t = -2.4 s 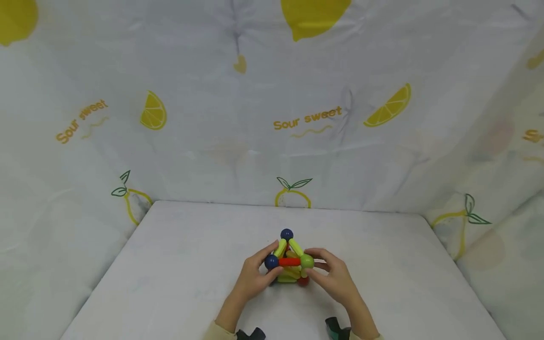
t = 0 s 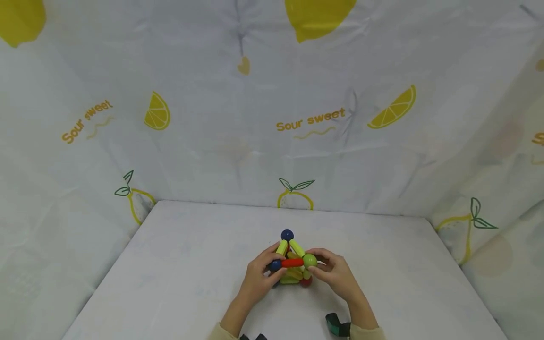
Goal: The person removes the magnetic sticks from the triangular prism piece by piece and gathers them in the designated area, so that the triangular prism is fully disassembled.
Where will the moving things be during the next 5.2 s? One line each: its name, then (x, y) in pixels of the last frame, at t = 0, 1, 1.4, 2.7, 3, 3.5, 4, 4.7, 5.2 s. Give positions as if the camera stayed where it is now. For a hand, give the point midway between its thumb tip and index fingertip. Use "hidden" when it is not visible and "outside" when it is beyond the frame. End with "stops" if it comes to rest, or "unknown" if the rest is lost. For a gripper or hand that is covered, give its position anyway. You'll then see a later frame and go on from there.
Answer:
green magnetic ball: (309, 261) (311, 259) (311, 259) (312, 258) (332, 250) (330, 242) stops
right hand: (313, 261) (314, 260) (314, 261) (316, 258) (337, 250) (336, 241) (333, 239) (339, 240) (324, 251)

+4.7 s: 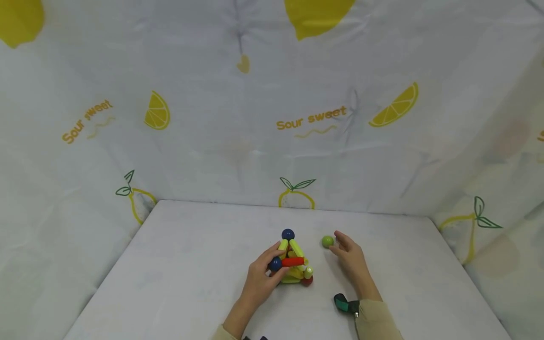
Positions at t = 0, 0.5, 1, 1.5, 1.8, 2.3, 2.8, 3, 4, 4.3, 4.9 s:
short red magnetic stick: (292, 262) (292, 262) (292, 262) (293, 262) (293, 262) (292, 262) (292, 261) (291, 261) (351, 245) (351, 250) (349, 253)
right hand: (340, 240) (325, 250) (310, 262) (304, 263) (304, 263) (302, 262) (302, 261) (302, 261) (364, 245) (364, 248) (361, 252)

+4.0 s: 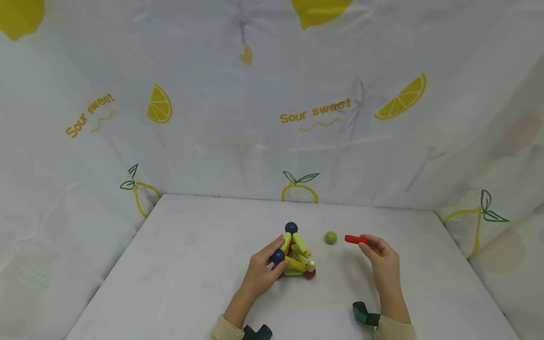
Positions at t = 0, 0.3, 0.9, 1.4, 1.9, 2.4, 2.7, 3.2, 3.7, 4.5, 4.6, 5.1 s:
right hand: (367, 240) (368, 243) (365, 246) (366, 248) (368, 240) (342, 244) (330, 246) (315, 249) (308, 247) (308, 245) (310, 243) (313, 241)

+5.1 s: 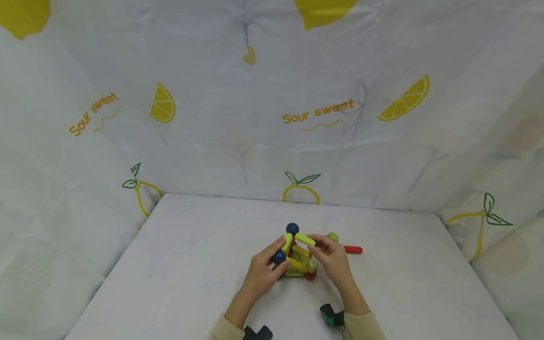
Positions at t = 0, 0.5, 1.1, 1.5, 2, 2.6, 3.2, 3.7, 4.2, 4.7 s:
short light green magnetic stick: (306, 240) (327, 241) (354, 248) (355, 254) stops
right hand: (315, 242) (337, 244) (366, 250) (367, 255) (366, 257) (370, 256) (368, 251) (345, 252) (325, 259) (317, 262)

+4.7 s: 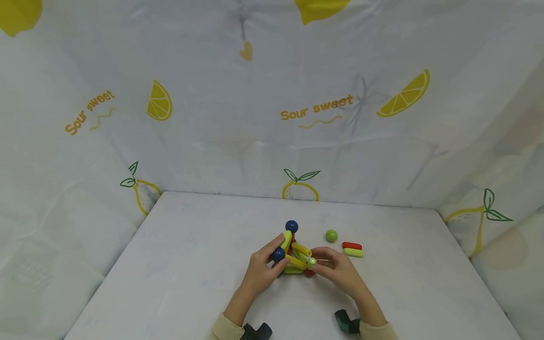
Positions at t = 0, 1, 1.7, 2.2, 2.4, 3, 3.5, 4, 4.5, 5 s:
short light green magnetic stick: (311, 263) (312, 262) (315, 257) (343, 252) (350, 252) (354, 258) stops
right hand: (316, 260) (318, 260) (324, 254) (353, 250) (360, 250) (367, 258) (370, 261) (371, 259) (357, 249) (324, 254)

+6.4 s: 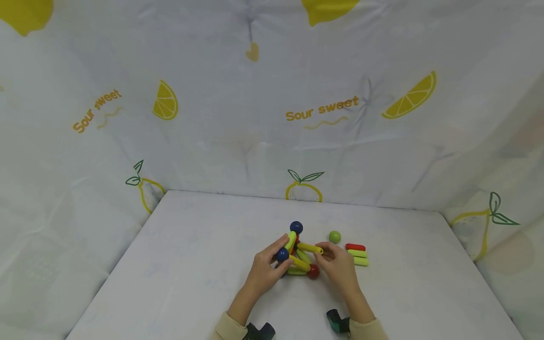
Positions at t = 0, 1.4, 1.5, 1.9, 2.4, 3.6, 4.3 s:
magnetic stick-and-ball prism: (295, 257) (291, 259) (289, 259) (286, 261) stops
long yellow magnetic stick: (310, 247) (362, 247) (373, 248) (393, 250) stops
left hand: (297, 251) (292, 251) (291, 251) (285, 250) (281, 248) (281, 246) (285, 245)
right hand: (321, 252) (380, 248) (390, 247) (410, 251) (413, 251) (401, 238) (317, 239)

